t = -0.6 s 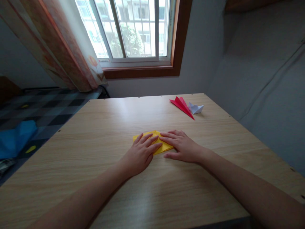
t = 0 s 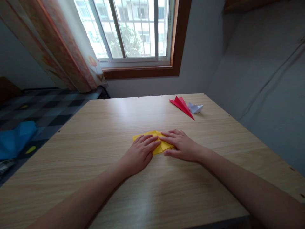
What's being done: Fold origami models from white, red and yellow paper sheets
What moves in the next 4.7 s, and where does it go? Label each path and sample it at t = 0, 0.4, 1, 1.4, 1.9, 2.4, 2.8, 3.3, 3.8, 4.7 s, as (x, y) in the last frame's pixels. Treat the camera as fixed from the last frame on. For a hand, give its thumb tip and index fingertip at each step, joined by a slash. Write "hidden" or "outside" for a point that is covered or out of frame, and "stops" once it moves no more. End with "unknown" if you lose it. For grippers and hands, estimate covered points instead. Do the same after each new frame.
left hand: (153, 151)/(162, 143) (153, 151)/(162, 143) (157, 150)/(158, 146) (158, 152)/(157, 147) (158, 151)/(153, 150) (156, 150)/(153, 146) (157, 151)/(155, 144) (156, 151)/(155, 141) (158, 153)/(155, 140) (157, 151)/(154, 142)
right hand: (164, 153)/(158, 139) (168, 145)/(159, 140) (167, 146)/(160, 141) (167, 146)/(160, 141) (165, 149)/(159, 143) (165, 149)/(159, 143) (165, 149)/(158, 143) (165, 149)/(159, 143) (166, 149)/(159, 138) (167, 144)/(160, 139)

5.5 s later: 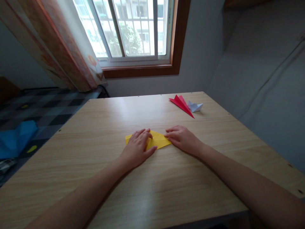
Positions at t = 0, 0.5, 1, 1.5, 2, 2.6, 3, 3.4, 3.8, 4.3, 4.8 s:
yellow origami paper: (152, 140) (152, 140) (151, 139) (150, 138) (150, 138) (150, 138) (150, 138) (150, 138) (147, 138) (144, 133) (150, 135)
left hand: (155, 147)/(152, 138) (155, 147)/(152, 140) (154, 145)/(150, 138) (152, 144)/(148, 138) (152, 144)/(148, 138) (152, 145)/(149, 138) (153, 145)/(149, 138) (153, 145)/(149, 138) (156, 147)/(154, 134) (151, 142)/(155, 135) (146, 136)/(151, 138)
right hand: (169, 138)/(163, 138) (171, 138)/(166, 138) (174, 137)/(170, 139) (175, 137)/(174, 142) (175, 131)/(175, 136) (171, 139)/(167, 141) (171, 133)/(173, 135) (170, 135)/(173, 138) (167, 137)/(169, 141) (165, 142)/(164, 143) (169, 135)/(165, 128)

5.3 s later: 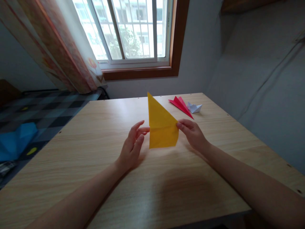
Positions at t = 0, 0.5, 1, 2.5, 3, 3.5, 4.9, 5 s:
yellow origami paper: (161, 126) (174, 149) (171, 149) (162, 143) (160, 143) stops
left hand: (142, 136)/(144, 123) (152, 143)/(158, 134) (159, 153)/(163, 144) (154, 148)/(159, 141) stops
right hand: (176, 124)/(174, 126) (173, 134)/(176, 139) (171, 136)/(173, 138) (177, 136)/(172, 134) (174, 142)/(169, 142) (173, 145)/(163, 143) (168, 148)/(162, 146) (168, 148)/(162, 146)

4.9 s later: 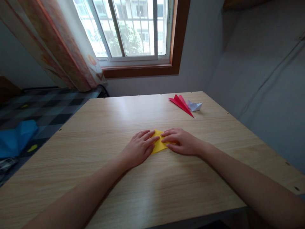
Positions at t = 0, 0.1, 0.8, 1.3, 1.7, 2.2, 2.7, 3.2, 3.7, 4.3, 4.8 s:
right hand: (168, 146)/(161, 144) (168, 145)/(161, 143) (168, 146)/(161, 144) (168, 141)/(161, 136) (168, 142)/(161, 137) (167, 142)/(161, 135) (167, 140)/(163, 135) (169, 137)/(165, 132) (169, 136)/(165, 131) (174, 131)/(170, 131) (176, 131)/(174, 132)

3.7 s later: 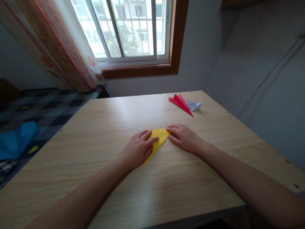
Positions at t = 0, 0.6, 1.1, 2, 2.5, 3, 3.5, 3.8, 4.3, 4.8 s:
yellow origami paper: (156, 139) (157, 139) (157, 138) (157, 138) (156, 143) (154, 144) (154, 145) (154, 147) (164, 129) (158, 132)
left hand: (152, 146)/(158, 140) (152, 146)/(158, 140) (153, 146)/(158, 140) (152, 145)/(157, 140) (152, 143)/(156, 138) (148, 141)/(156, 137) (147, 137)/(154, 134) (147, 136)/(154, 133) (141, 127)/(146, 121) (165, 144)/(164, 131)
right hand: (169, 136)/(165, 131) (174, 130)/(170, 130) (176, 130)/(174, 132) (176, 131)/(174, 133) (166, 143)/(161, 137) (166, 144)/(161, 140) (167, 142)/(160, 140) (165, 142)/(156, 137) (174, 129)/(165, 125) (165, 133)/(157, 125)

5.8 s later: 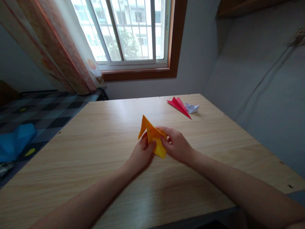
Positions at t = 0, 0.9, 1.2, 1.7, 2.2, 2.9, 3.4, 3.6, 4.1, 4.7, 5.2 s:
yellow origami paper: (153, 136) (157, 139) (158, 139) (163, 135) (161, 137) (159, 140) (160, 135) (157, 142) (159, 138) (157, 144) (157, 148)
left hand: (155, 141)/(157, 136) (153, 141)/(157, 133) (152, 143)/(156, 135) (159, 144)/(162, 133) (155, 135)/(161, 136) (155, 136)/(160, 135) (161, 145)/(159, 132) (155, 139)/(156, 135) (159, 146)/(160, 136) (149, 129)/(159, 133) (153, 134)/(156, 135)
right hand: (162, 138)/(154, 129) (165, 134)/(158, 127) (168, 132)/(160, 126) (169, 129)/(166, 131) (168, 131)/(163, 130) (170, 134)/(161, 127) (169, 130)/(162, 125) (168, 135)/(158, 128) (172, 133)/(162, 125) (170, 136)/(159, 132) (167, 138)/(159, 128)

